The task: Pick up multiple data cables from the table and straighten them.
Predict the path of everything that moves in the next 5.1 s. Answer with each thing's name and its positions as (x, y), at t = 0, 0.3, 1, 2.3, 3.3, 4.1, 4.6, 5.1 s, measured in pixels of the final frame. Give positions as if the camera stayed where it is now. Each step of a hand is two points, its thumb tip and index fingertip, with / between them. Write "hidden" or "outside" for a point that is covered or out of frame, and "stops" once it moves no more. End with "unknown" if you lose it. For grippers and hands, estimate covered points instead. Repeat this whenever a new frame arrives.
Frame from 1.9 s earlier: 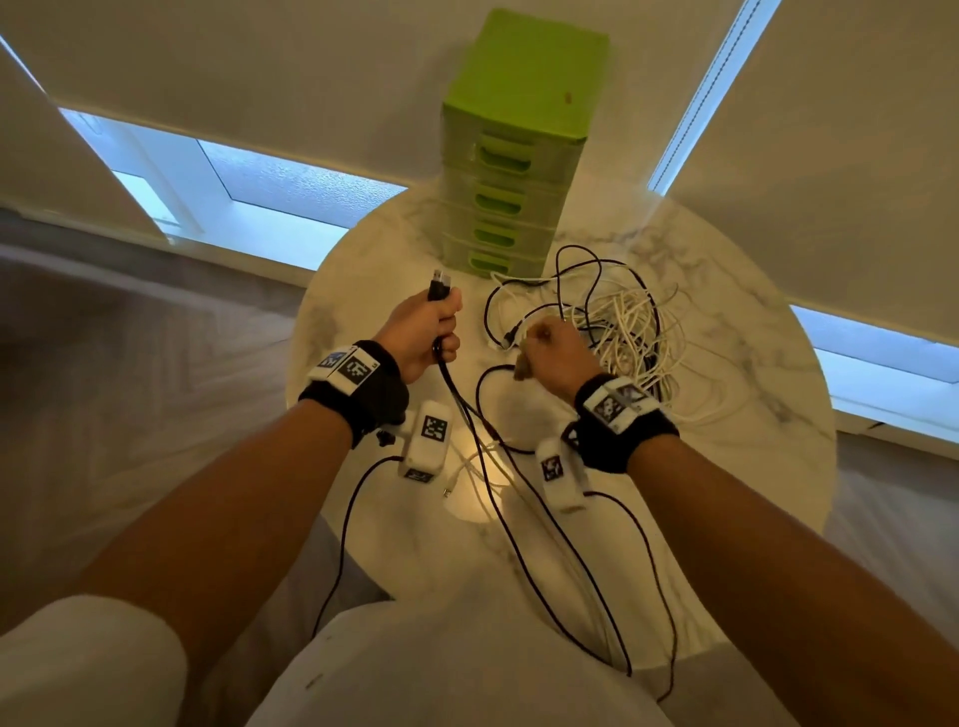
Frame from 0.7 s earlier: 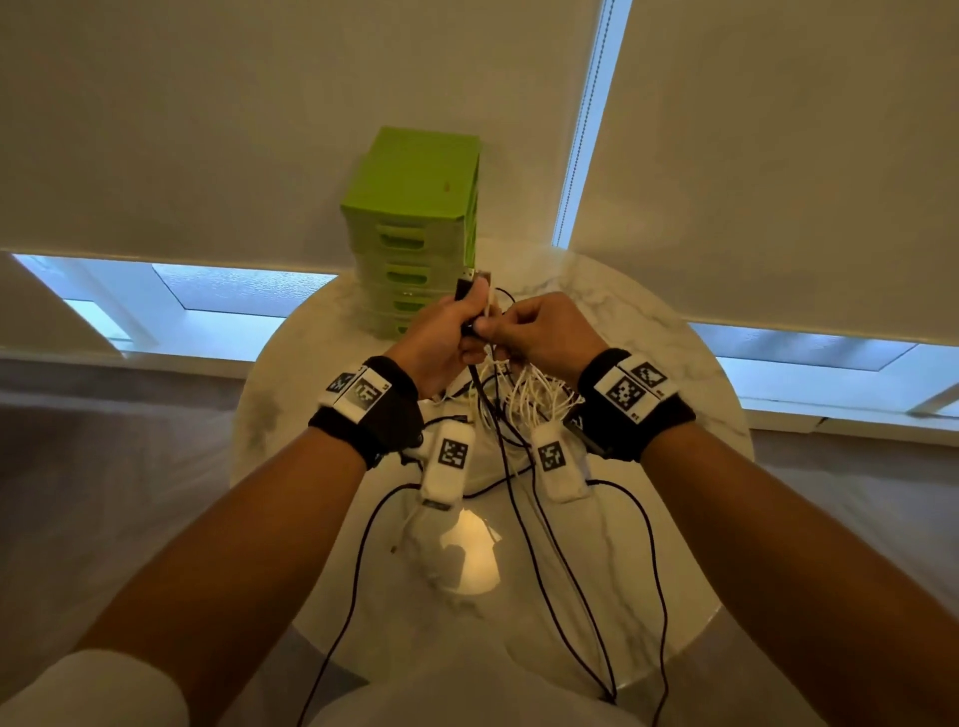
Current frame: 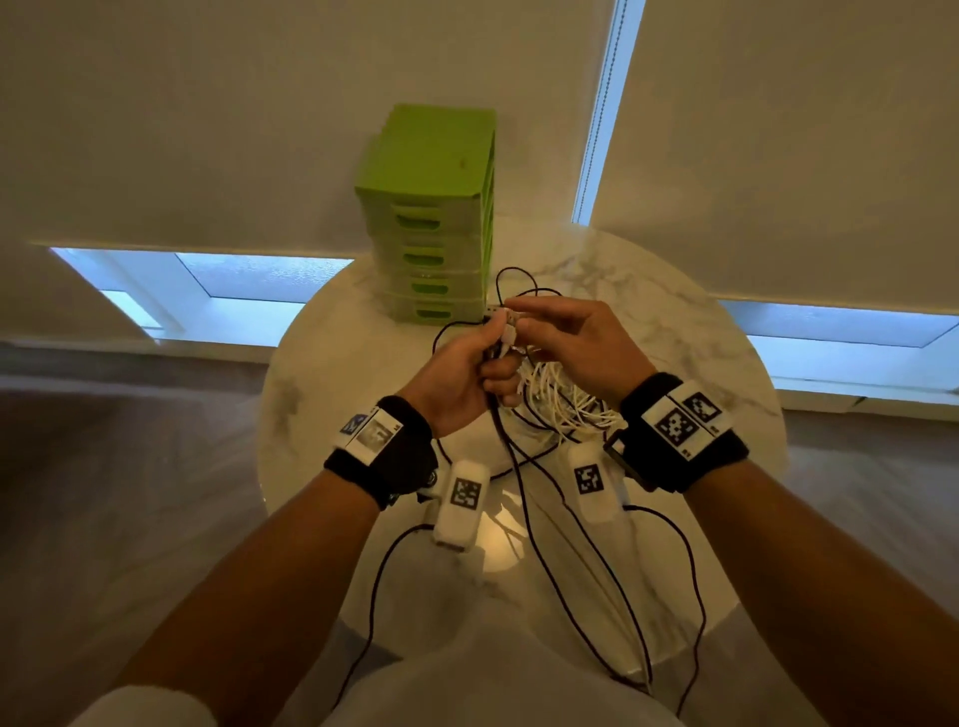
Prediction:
bundle of black and white data cables: (496, 412) (471, 446) (467, 449) (478, 426) (503, 367) (496, 372) (438, 356) (623, 356)
white data cable: (509, 342) (480, 365) (461, 411) (458, 374) (612, 295) (665, 309) (634, 316) (759, 286)
left hand: (505, 310)/(520, 342) (464, 360)/(493, 376) (429, 345)/(449, 368) (499, 318)/(517, 332) (537, 260)/(545, 275) (547, 277)/(560, 292) (508, 293)/(498, 304) (730, 280)/(715, 279)
right hand: (520, 323)/(504, 300) (488, 371)/(480, 341) (478, 414)/(441, 413) (523, 352)/(508, 305) (529, 326)/(523, 311) (556, 334)/(544, 328) (787, 286)/(773, 295) (782, 279)/(776, 307)

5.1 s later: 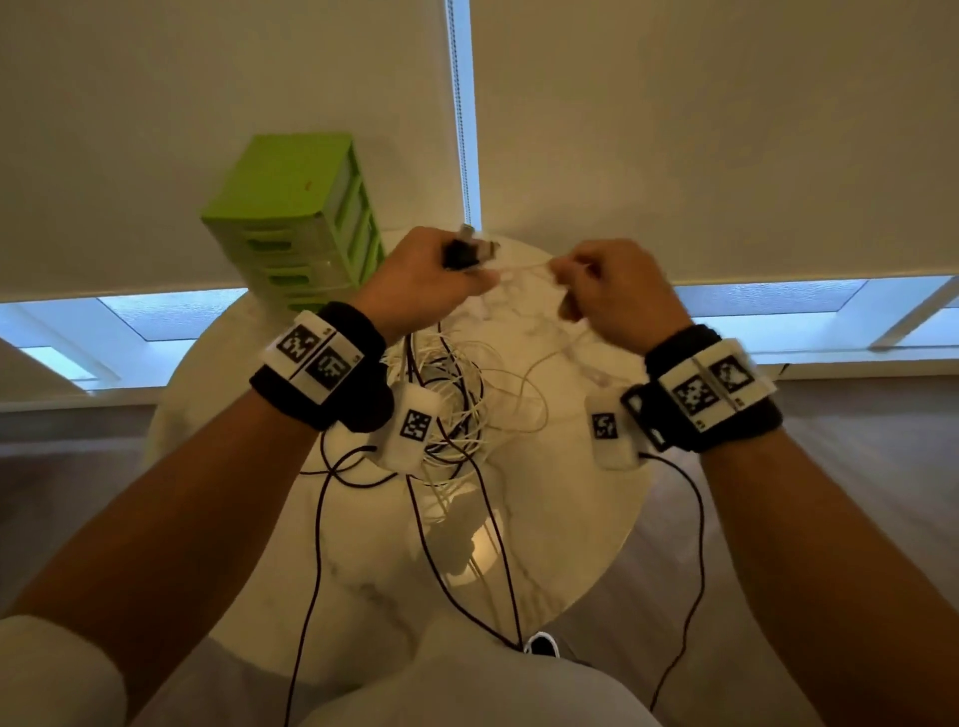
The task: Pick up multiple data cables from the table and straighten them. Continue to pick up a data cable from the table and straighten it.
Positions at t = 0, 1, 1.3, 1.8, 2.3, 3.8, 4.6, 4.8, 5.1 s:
bundle of black and white data cables: (420, 348) (573, 344) (495, 375) (369, 407) (299, 414) (266, 438) (274, 377) (284, 353) (306, 343)
white data cable: hidden hidden hidden hidden hidden (384, 388) (291, 321) (285, 307) (303, 296)
left hand: (499, 267)/(494, 268) (516, 247)/(530, 292) (493, 296)/(471, 311) (388, 324)/(398, 321) (308, 329)/(314, 327) (259, 350)/(233, 370) (291, 310)/(288, 283) (290, 288)/(304, 254) (295, 263)/(315, 244)
right hand: (551, 262)/(553, 288) (607, 354)/(614, 392) (538, 330)/(542, 314) (317, 299)/(305, 286) (244, 294)/(236, 269) (383, 383)/(397, 378) (288, 283)/(288, 284) (274, 259)/(263, 254) (266, 230)/(256, 211)

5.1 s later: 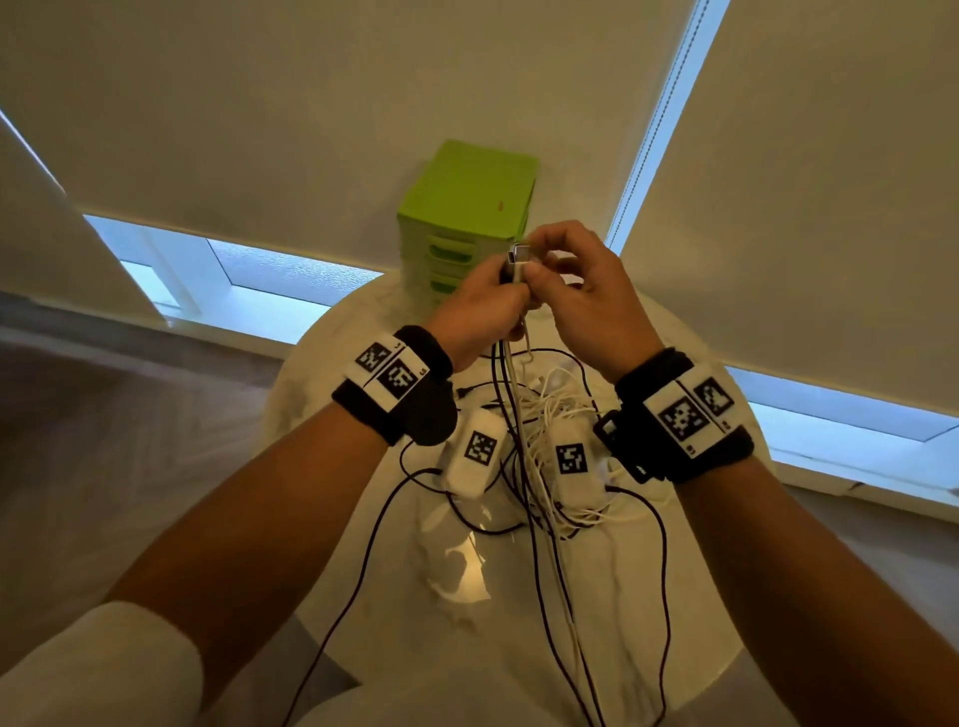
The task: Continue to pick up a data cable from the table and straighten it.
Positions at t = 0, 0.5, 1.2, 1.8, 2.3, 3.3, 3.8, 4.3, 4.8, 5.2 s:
bundle of black and white data cables: (503, 375) (515, 352) (508, 353) (480, 311) (520, 388) (472, 423) (439, 389) (486, 383) (464, 368) (466, 362)
white data cable: (526, 333) (542, 321) (519, 333) (497, 329) (677, 213) (634, 347) (536, 225) (579, 280) (546, 204) (458, 265)
tangled pile of black and white cables: (557, 427) (557, 427) (557, 427) (557, 427) (557, 427) (557, 427) (543, 397) (561, 430) (553, 390) (585, 370)
left hand: (522, 297)/(541, 281) (544, 264)/(559, 277) (538, 202)/(537, 233) (520, 162)/(545, 168) (584, 295)/(588, 315) (507, 336)/(513, 339) (428, 281)/(439, 292) (514, 278)/(522, 294) (460, 241)/(473, 255) (454, 242)/(467, 251)
right hand: (526, 265)/(523, 245) (518, 237)/(517, 210) (554, 237)/(558, 179) (590, 361)/(583, 369) (634, 222)/(637, 188) (563, 390)/(558, 407) (677, 351)/(671, 373) (598, 344)/(591, 321) (612, 371)/(612, 381) (695, 349)/(692, 363)

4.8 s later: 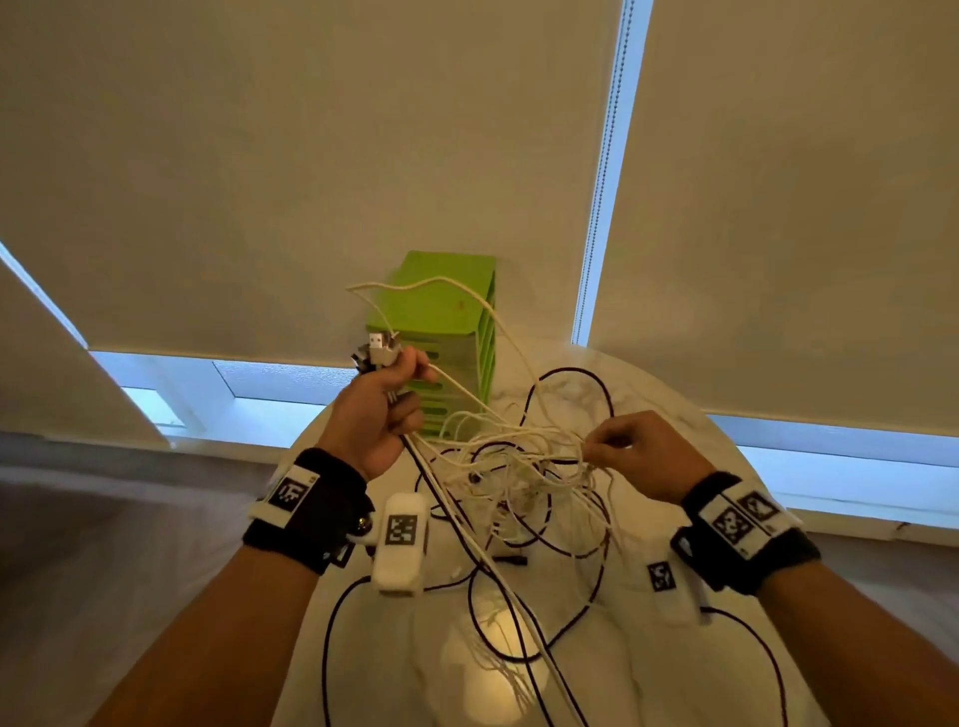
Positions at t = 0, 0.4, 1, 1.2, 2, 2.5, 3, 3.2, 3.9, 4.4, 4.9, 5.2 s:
bundle of black and white data cables: (427, 472) (431, 465) (483, 455) (478, 458) (485, 485) (432, 450) (493, 465) (521, 474) (752, 477) (830, 543) (957, 595) (912, 631)
white data cable: (487, 307) (415, 371) (531, 380) (410, 374) (697, 381) (469, 384) (553, 407) (580, 409) hidden hidden hidden hidden
tangled pile of black and white cables: (524, 480) (557, 453) (527, 507) (527, 507) (528, 465) (587, 507) (580, 501) stops
left hand: (411, 352)/(423, 364) (408, 352)/(419, 360) (488, 335)/(501, 345) (493, 343)/(506, 330) (500, 384)/(502, 398) (418, 334)/(422, 343) (551, 357)/(549, 367) (593, 369)/(600, 382) (779, 338)/(802, 408) (864, 364)/(898, 449) outside/(958, 501) (951, 532)/(941, 538)
right hand: (582, 453)/(582, 463) (660, 418)/(660, 433) (521, 435)/(512, 417) (518, 420)/(529, 433) (529, 450)/(538, 457) (646, 481)/(631, 446) (577, 349)/(558, 297) (617, 345)/(602, 324) (709, 505)/(701, 448) (841, 583)/(840, 627) outside (921, 683)/(893, 645)

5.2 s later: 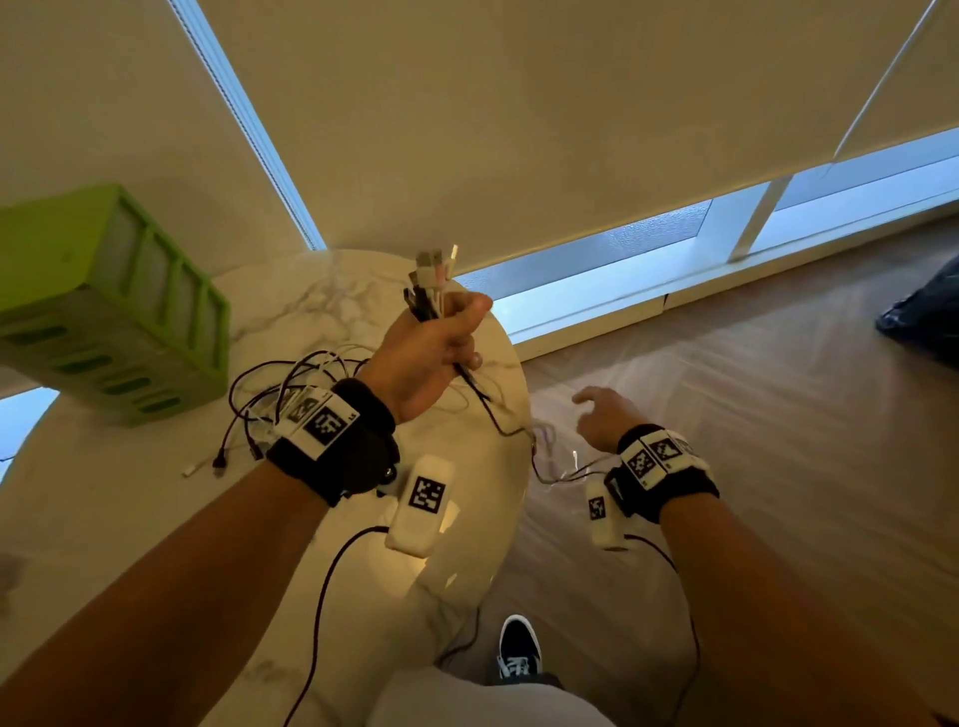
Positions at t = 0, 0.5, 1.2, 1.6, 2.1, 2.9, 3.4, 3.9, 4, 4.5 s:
bundle of black and white data cables: (482, 397) (407, 490) (201, 546) (87, 529) (105, 517) (119, 525) (147, 471) (167, 433) (157, 429) (140, 417)
white data cable: hidden hidden hidden hidden hidden hidden (179, 361) (162, 353) (159, 356) (133, 358)
left hand: (489, 305)/(486, 313) (418, 401)/(428, 402) (188, 435)/(186, 446) (18, 464)/(9, 503) (9, 454)/outside (54, 437)/(27, 481) (99, 350)/(91, 353) (115, 333)/(107, 316) (100, 349)/(83, 329) (53, 293)/(78, 308)
right hand: (580, 420)/(570, 401) (324, 364)/(319, 322) (72, 419)/(78, 375) (127, 538)/(148, 567) (152, 524)/(178, 545) (294, 419)/(313, 409) (154, 365)/(165, 368) (81, 298)/(47, 266) (87, 310)/(76, 298) (89, 324)/(109, 331)

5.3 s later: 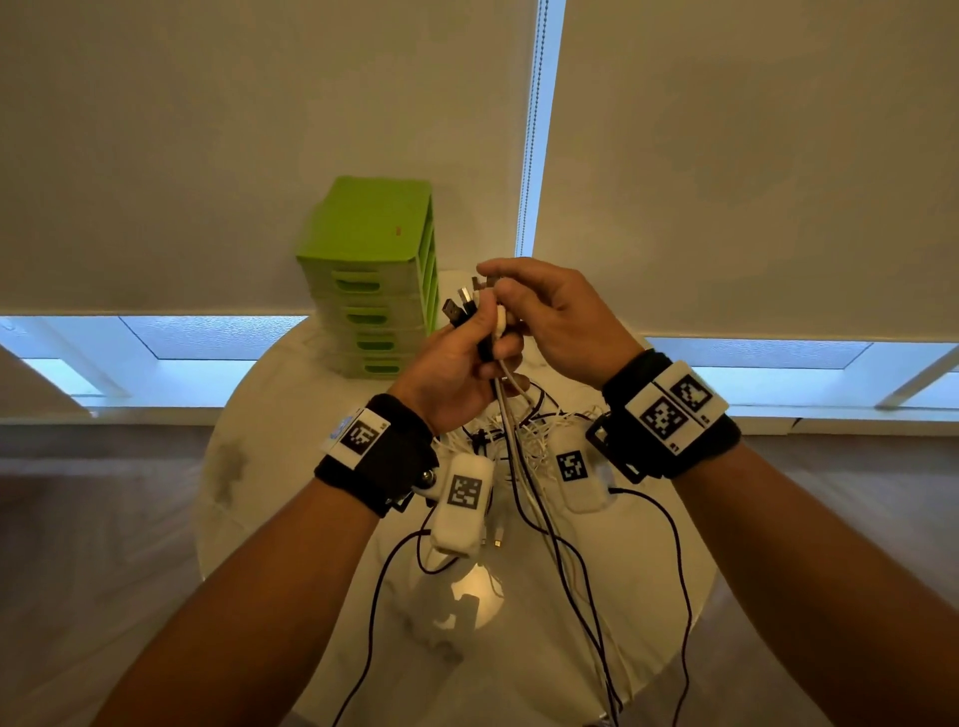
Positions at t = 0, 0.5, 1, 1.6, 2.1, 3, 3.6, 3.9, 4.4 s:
bundle of black and white data cables: (505, 412) (506, 417) (499, 425) (476, 393) (419, 408) (450, 401) (476, 446) (486, 418) (445, 381)
white data cable: (509, 375) (494, 328) hidden hidden (468, 389) (493, 344) (641, 307) (610, 247) (493, 212)
left hand: (489, 288)/(520, 322) (521, 330)/(517, 328) (513, 337)/(520, 340) (438, 271)/(459, 323) (424, 297)/(436, 293) (451, 270)/(472, 284) (521, 355)/(523, 366) (489, 304)/(507, 320) (432, 254)/(447, 270)
right hand: (499, 280)/(477, 268) (502, 278)/(475, 276) (463, 288)/(449, 283) (510, 296)/(466, 304) (500, 399)/(505, 411) (512, 399)/(514, 413) (506, 307)/(498, 289) (537, 383)/(528, 366) (556, 388)/(547, 366)

